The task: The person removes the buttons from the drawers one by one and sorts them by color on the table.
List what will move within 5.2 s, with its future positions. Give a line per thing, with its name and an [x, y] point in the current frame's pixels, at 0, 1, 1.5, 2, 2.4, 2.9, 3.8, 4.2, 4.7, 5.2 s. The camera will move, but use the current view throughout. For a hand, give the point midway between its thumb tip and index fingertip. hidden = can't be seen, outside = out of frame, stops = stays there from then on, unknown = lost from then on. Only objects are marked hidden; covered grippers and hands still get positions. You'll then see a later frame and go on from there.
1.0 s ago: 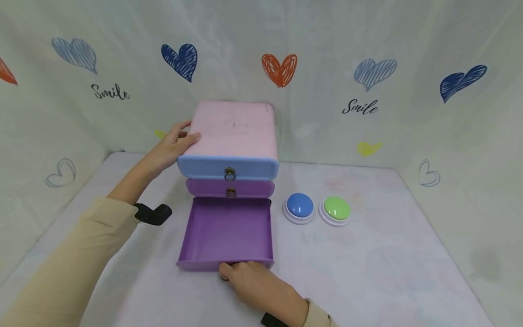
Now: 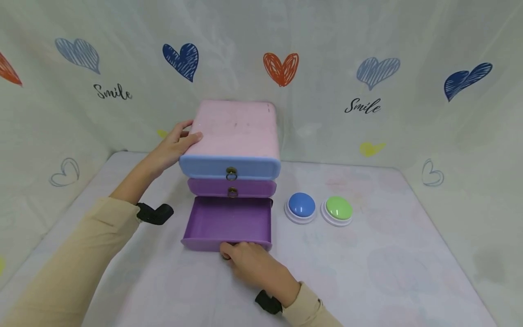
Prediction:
purple plastic drawer: [229, 223] [230, 222] [230, 219] [231, 215] [232, 212] [233, 209] [230, 204] stops
right hand: [224, 264] [224, 262] [223, 255] [225, 245] [225, 238] [226, 230] [228, 218] stops

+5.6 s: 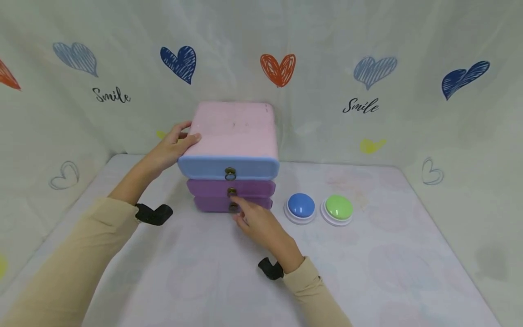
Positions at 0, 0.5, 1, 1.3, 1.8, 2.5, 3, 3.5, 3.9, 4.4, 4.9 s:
purple plastic drawer: [231, 188] [231, 188] [230, 195] [229, 201] [229, 204] [228, 208] [229, 210] [228, 215] [228, 218] stops
right hand: [230, 209] [229, 210] [227, 216] [226, 225] [226, 235] [226, 243] [229, 245] [225, 263] [222, 274] [221, 283] [232, 259]

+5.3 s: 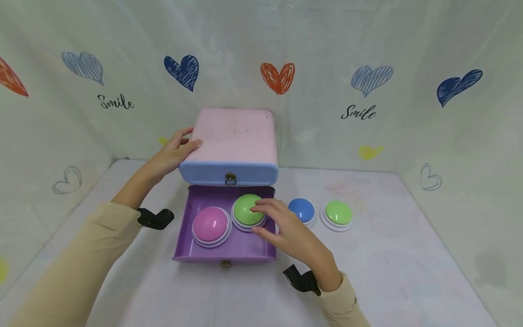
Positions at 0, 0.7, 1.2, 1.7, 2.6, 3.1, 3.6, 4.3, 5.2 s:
green button with white base: [248, 212] [248, 212] [249, 213] [248, 213] [287, 221] [313, 232] [329, 239] [340, 247] [343, 251]
right hand: [249, 224] [238, 220] [236, 221] [236, 221] [276, 232] [303, 241] [321, 244] [333, 251] [336, 256]

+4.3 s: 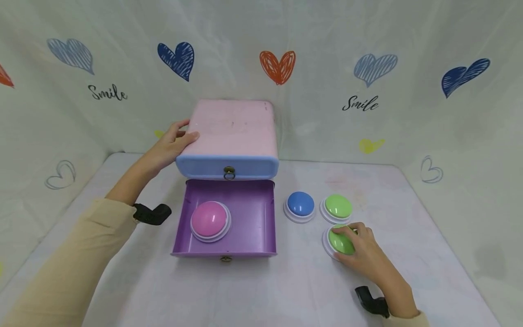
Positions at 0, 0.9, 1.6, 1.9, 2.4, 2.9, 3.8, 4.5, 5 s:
green button with white base: [341, 242] [345, 246] [345, 246] [347, 247] [351, 249] stops
right hand: [334, 246] [337, 251] [335, 248] [311, 230] [270, 229] [228, 230] [201, 229] stops

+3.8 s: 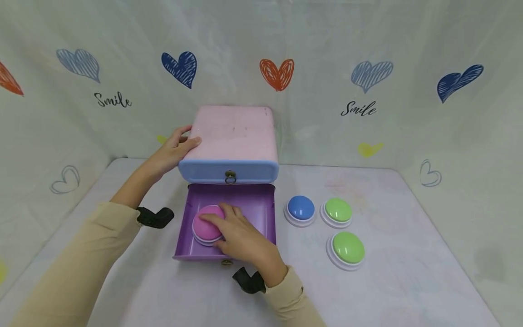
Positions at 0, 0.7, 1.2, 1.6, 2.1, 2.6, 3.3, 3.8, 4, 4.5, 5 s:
pink button with white base: [212, 224] [211, 224] [212, 224] [216, 222] [226, 220] [248, 215] [299, 211] [334, 205] [350, 203] [374, 206] [375, 214]
right hand: [202, 232] [201, 230] [200, 229] [204, 227] [216, 225] [239, 220] [292, 215] [331, 207] [346, 204] [372, 203] [374, 212]

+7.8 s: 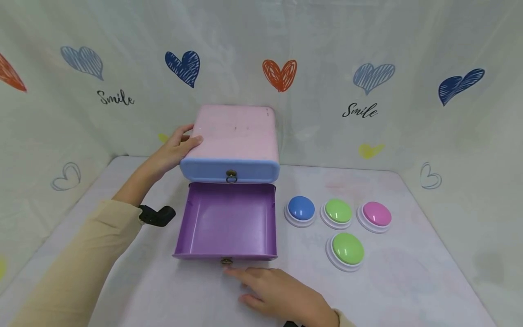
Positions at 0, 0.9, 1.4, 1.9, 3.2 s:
purple plastic drawer: [228, 222] [228, 222] [228, 222] [229, 222] [228, 207]
right hand: [229, 289] [226, 285] [223, 283] [222, 284] [221, 245]

